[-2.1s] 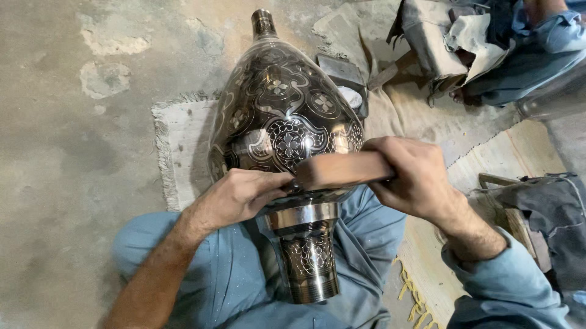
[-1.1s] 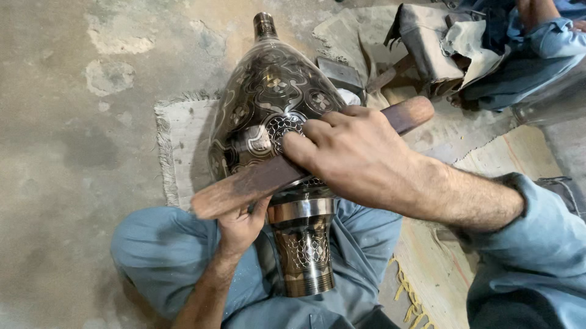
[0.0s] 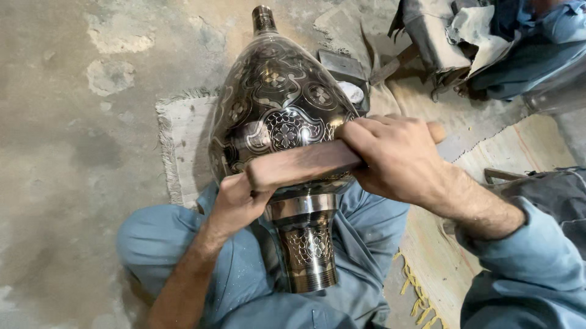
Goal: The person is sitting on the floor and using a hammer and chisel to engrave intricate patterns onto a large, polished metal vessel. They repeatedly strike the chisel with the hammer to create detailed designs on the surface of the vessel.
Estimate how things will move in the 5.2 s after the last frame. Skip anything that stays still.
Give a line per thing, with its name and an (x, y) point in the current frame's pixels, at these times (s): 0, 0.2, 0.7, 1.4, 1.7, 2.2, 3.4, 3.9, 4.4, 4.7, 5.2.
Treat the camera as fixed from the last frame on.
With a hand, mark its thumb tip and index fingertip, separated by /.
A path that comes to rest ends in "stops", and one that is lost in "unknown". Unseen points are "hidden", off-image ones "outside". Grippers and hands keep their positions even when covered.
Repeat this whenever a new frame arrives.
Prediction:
large engraved metal vase: (282, 135) (282, 135) (282, 135) (282, 135) (282, 135) (282, 135) (275, 149) (273, 148) (278, 147) (278, 145) (282, 145)
wooden mallet stick: (348, 154) (362, 156) (366, 160) (351, 159) (355, 166) (381, 156) (346, 251) stops
small dark metal chisel: (281, 174) (286, 173) (288, 173) (265, 172) (254, 172) (236, 171) (180, 153) (184, 142) (189, 131) (191, 125) (192, 124)
left hand: (283, 181)/(281, 162) (288, 184)/(291, 163) (284, 184)/(289, 165) (284, 184)/(285, 170) (281, 189)/(288, 169) (250, 179)/(245, 159) (183, 135)/(193, 129) (235, 129)/(248, 129) (228, 113)/(241, 113) (202, 110)/(209, 122) (202, 106)/(210, 111)
right hand: (359, 162)/(354, 143) (364, 167)/(363, 140) (369, 174)/(372, 147) (364, 171)/(355, 140) (363, 171)/(359, 143) (369, 171)/(383, 149) (346, 171)/(344, 165) (332, 113)/(311, 116) (314, 118)/(295, 122) (317, 118)/(299, 122) (321, 136)/(304, 140)

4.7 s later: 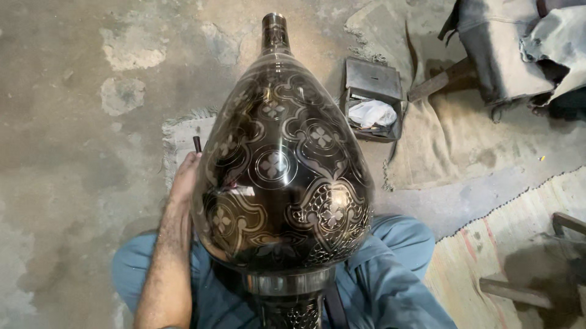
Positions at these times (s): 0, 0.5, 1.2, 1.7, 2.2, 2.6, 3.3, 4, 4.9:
wooden mallet stick: (335, 309) (335, 309) (335, 309) (335, 309) (335, 309) (331, 307) (397, 264) (416, 278) (435, 300)
small dark metal chisel: (198, 146) (196, 147) (195, 150) (195, 152) (134, 266) (147, 240) (289, 205) (282, 212) (308, 213)
left hand: (209, 130)/(218, 141) (206, 129)/(217, 132) (233, 148)/(248, 143) (199, 131)/(213, 130) (145, 259)/(141, 247) (160, 249)/(154, 233) (289, 224)/(292, 197) (286, 224)/(284, 203) (295, 224)/(311, 205)
right hand: (337, 140)/(316, 143) (340, 159)/(322, 161) (342, 163)/(325, 164) (332, 160)/(315, 160) (381, 207)/(391, 201) (317, 302)/(333, 262) (345, 256)/(354, 245) (362, 228)/(375, 210) (354, 239)/(375, 219)

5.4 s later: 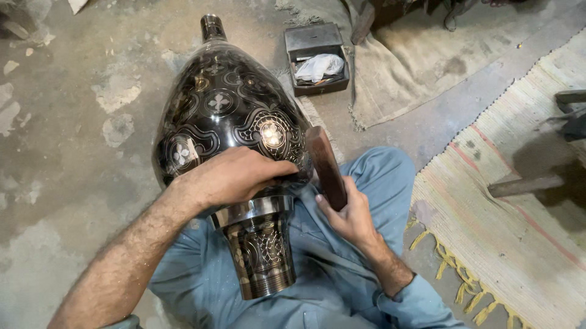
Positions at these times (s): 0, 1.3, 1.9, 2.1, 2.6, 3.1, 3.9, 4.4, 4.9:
wooden mallet stick: (330, 175) (321, 152) (298, 138) (283, 142) (255, 167) (298, 137) (325, 162) (371, 190) (342, 174)
small dark metal chisel: (300, 174) (272, 161) (263, 168) (255, 173) (263, 171) (271, 169) (294, 171) (306, 181) (307, 171)
left hand: (268, 183)/(292, 168) (263, 181)/(274, 155) (261, 182)/(260, 164) (255, 186)/(250, 170) (259, 201)/(256, 191) (264, 185)/(262, 167) (273, 184)/(294, 160) (281, 182)/(310, 176) (284, 180)/(307, 166)
right hand: (318, 198)/(331, 182) (338, 162)/(339, 144) (329, 156)/(323, 129) (329, 158)/(317, 131) (310, 172)/(292, 151) (331, 164)/(336, 136) (346, 171)/(355, 152) (345, 194)/(357, 187) (335, 189)/(346, 178)

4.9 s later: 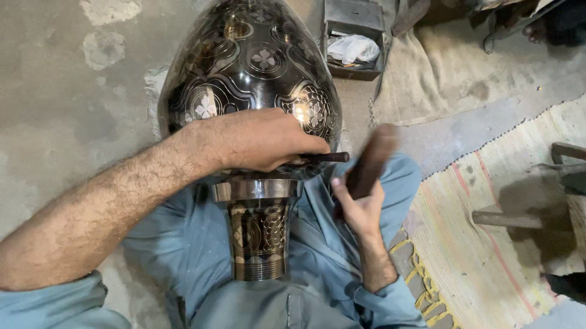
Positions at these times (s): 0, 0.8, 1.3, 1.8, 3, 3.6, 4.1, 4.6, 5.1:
wooden mallet stick: (364, 174) (385, 142) (321, 152) (341, 132) (338, 176) (375, 182) (368, 149) (347, 142) (369, 138)
small dark metal chisel: (322, 158) hidden hidden hidden (313, 163) (312, 166) (281, 166) (252, 165) (282, 144)
left hand: (296, 162)/(322, 153) (281, 164)/(293, 139) (268, 177)/(266, 160) (280, 163)/(288, 140) (288, 161)/(320, 157) (282, 161)/(321, 161) (278, 161)/(294, 140) (263, 167)/(263, 144) (266, 165)/(272, 145)
right hand: (336, 181)/(349, 172) (362, 157)/(371, 139) (355, 158)/(341, 129) (359, 152)/(360, 122) (321, 193)/(335, 181) (342, 185)/(355, 177) (365, 167)/(376, 138) (377, 156)/(364, 127) (373, 159)/(374, 121)

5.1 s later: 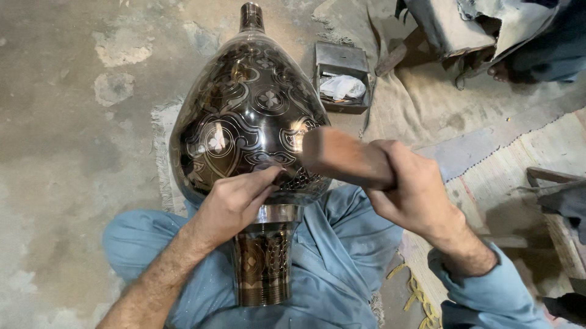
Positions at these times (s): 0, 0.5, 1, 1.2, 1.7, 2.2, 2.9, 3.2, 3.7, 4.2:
wooden mallet stick: (363, 164) (356, 192) (332, 190) (365, 194) (340, 171) (322, 146) (178, 187) (218, 163) (256, 149) (319, 156)
small dark metal chisel: (282, 172) (313, 187) (300, 182) (300, 186) (257, 191) (214, 196) (207, 211) (218, 205) (235, 196) (258, 185)
left hand: (267, 192)/(273, 173) (271, 191)/(311, 182) (283, 190)/(309, 178) (278, 192)/(308, 179) (259, 193)/(260, 181) (238, 196)/(222, 185) (239, 203)/(207, 194) (248, 191)/(231, 187) (251, 189)/(249, 180) (256, 192)/(256, 178)
right hand: (368, 184)/(367, 149) (351, 199)/(361, 185) (328, 209)/(339, 195) (344, 204)/(352, 188) (359, 182)/(351, 151) (336, 146)/(323, 130) (178, 175)/(183, 154) (190, 207)/(212, 175) (261, 144)/(258, 127) (346, 166)/(330, 136)

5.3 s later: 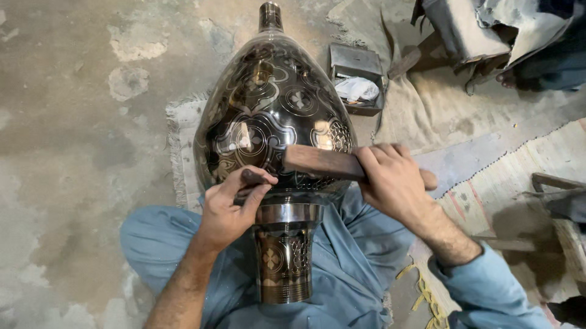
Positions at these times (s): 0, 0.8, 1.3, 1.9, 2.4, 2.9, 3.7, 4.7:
wooden mallet stick: (362, 168) (295, 162) (328, 119) (247, 161) (306, 155) (330, 154) (360, 205) (277, 170)
small dark metal chisel: (256, 178) (249, 204) (243, 192) (249, 199) (250, 200) (267, 184) (310, 197) (247, 208)
left hand: (268, 188)/(266, 171) (266, 191)/(254, 177) (265, 191)/(246, 187) (267, 192)/(250, 181) (270, 187)/(268, 172) (271, 190)/(272, 173) (272, 201)/(306, 184) (270, 191)/(259, 176)
right hand: (362, 179)/(357, 154) (279, 167)/(274, 149) (299, 138)/(311, 119) (254, 155)/(259, 139) (329, 159)/(314, 128) (360, 162)/(348, 139) (348, 195)/(359, 178) (307, 159)/(297, 139)

